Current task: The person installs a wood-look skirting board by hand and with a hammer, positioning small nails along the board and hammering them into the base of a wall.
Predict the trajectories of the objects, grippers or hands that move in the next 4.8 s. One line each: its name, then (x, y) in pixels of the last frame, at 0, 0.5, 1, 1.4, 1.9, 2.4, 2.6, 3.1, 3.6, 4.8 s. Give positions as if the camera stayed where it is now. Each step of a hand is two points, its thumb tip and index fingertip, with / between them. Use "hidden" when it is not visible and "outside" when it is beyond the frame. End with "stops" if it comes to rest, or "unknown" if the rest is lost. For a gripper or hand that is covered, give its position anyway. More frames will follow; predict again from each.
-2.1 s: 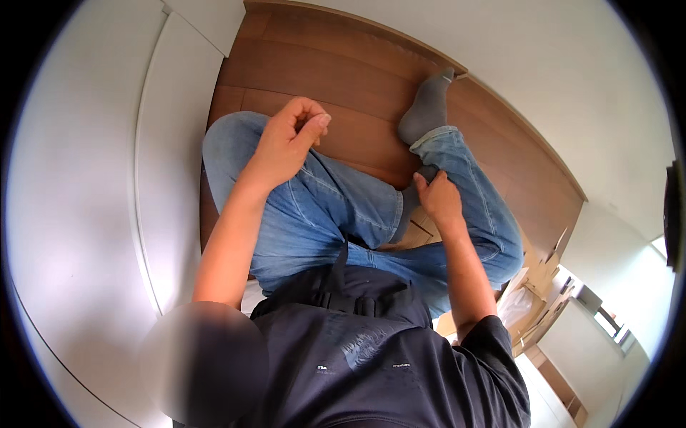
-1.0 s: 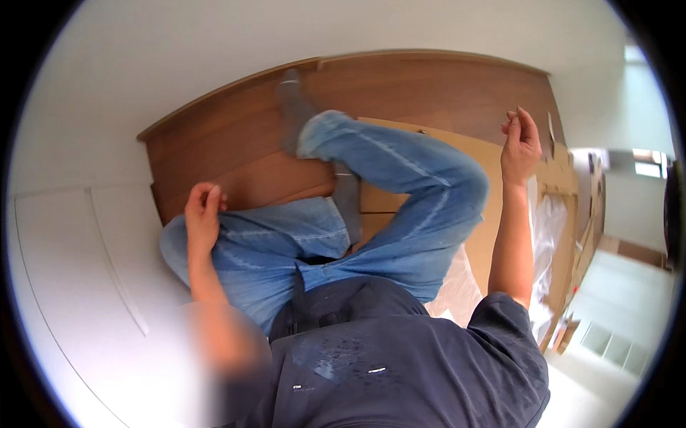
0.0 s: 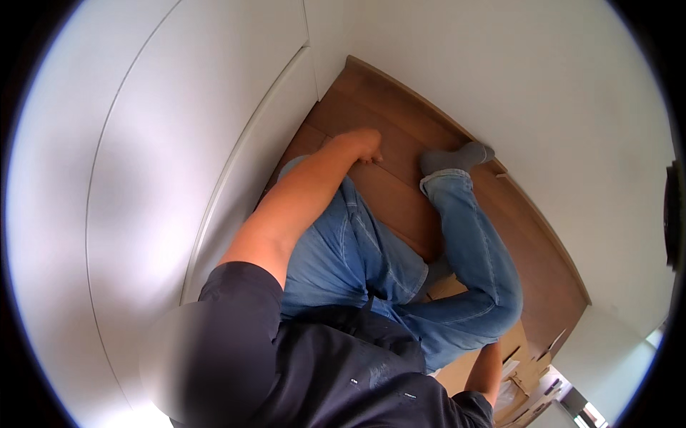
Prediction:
claw hammer with wooden handle: hidden (537, 277) (412, 223) (394, 191) (386, 135) (384, 123) (383, 121) (378, 131) (382, 127) (475, 101)
left hand: (380, 155)/(368, 154) (380, 86)/(377, 92) (377, 82)/(377, 84) (378, 81)/(376, 85) (374, 82)/(374, 87) (376, 81)/(377, 85) (378, 74)/(380, 79) (377, 71)/(377, 76) (377, 81)/(375, 87) (383, 79)/(373, 86)
right hand: (496, 304)/(498, 304) (531, 283)/(535, 278) (416, 230)/(422, 212) (407, 203)/(417, 189) (391, 146)/(405, 137) (387, 132)/(400, 124) (387, 132)/(398, 122) (385, 136)/(392, 123) (387, 135)/(393, 121) (454, 105)/(455, 109)

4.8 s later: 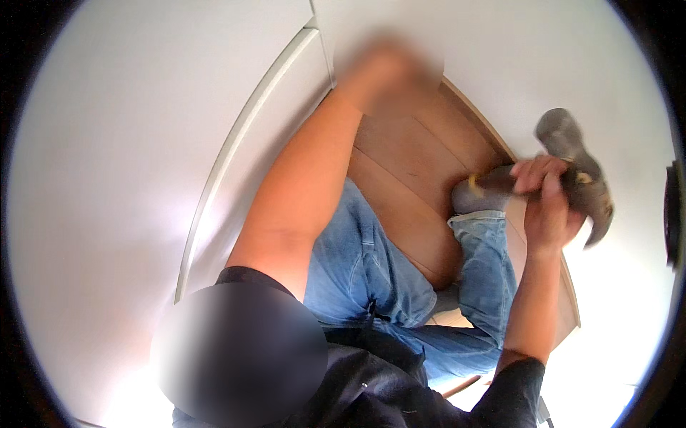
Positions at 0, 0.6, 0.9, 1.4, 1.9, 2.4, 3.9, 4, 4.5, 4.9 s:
claw hammer with wooden handle: (568, 180) (517, 75) (515, 73) (517, 68) (517, 65) (475, 187) (432, 119) (431, 122) (431, 121) (420, 135)
left hand: (428, 68)/(411, 72) (420, 59)/(409, 67) (394, 50)/(386, 47) (391, 55)/(382, 51) (392, 57)/(388, 55) (405, 56)/(396, 54) (396, 56)/(392, 50) (396, 57)/(391, 51) (396, 57)/(391, 51) (400, 54)/(397, 50)
right hand: (542, 175)/(536, 174) (500, 46)/(497, 56) (486, 48)/(488, 50) (488, 39)/(488, 46) (495, 38)/(489, 48) (469, 180)/(479, 160) (442, 138)/(456, 122) (441, 142)/(454, 125) (442, 138)/(455, 121) (437, 153)/(448, 131)

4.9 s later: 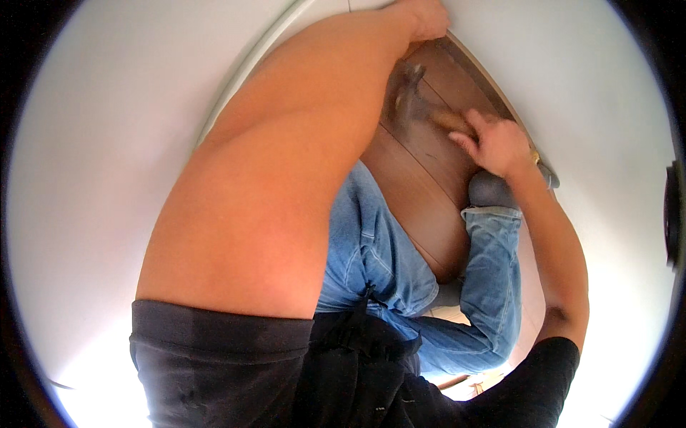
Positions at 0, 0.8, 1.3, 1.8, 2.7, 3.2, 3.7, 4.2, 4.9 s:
claw hammer with wooden handle: (439, 116) (457, 99) (434, 130) (458, 95) (424, 130) (451, 93) (436, 112) (426, 127) (419, 135)
right hand: (455, 136)/(469, 115) (464, 124)/(480, 110) (454, 141)/(467, 121) (461, 130)/(477, 115) (443, 139)/(460, 121) (453, 125)/(471, 112) (454, 131)/(469, 118) (444, 141)/(460, 125) (443, 145)/(459, 127)

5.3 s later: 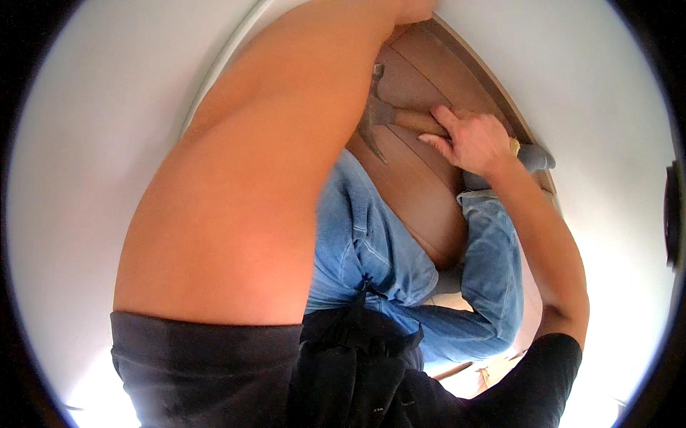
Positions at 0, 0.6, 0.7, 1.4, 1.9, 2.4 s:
claw hammer with wooden handle: (408, 119) (437, 84) (410, 115) (421, 97) (433, 151) (494, 362)
left hand: (405, 12)/(400, 8) (413, 11)/(409, 7) (408, 12)/(404, 8) (408, 12)/(406, 6) (406, 14)/(401, 12) outside
right hand: (430, 131)/(446, 112) (445, 107)/(462, 98) (431, 129)/(447, 110) (433, 113)/(452, 100) (441, 184)/(462, 169) (484, 358)/(480, 356)

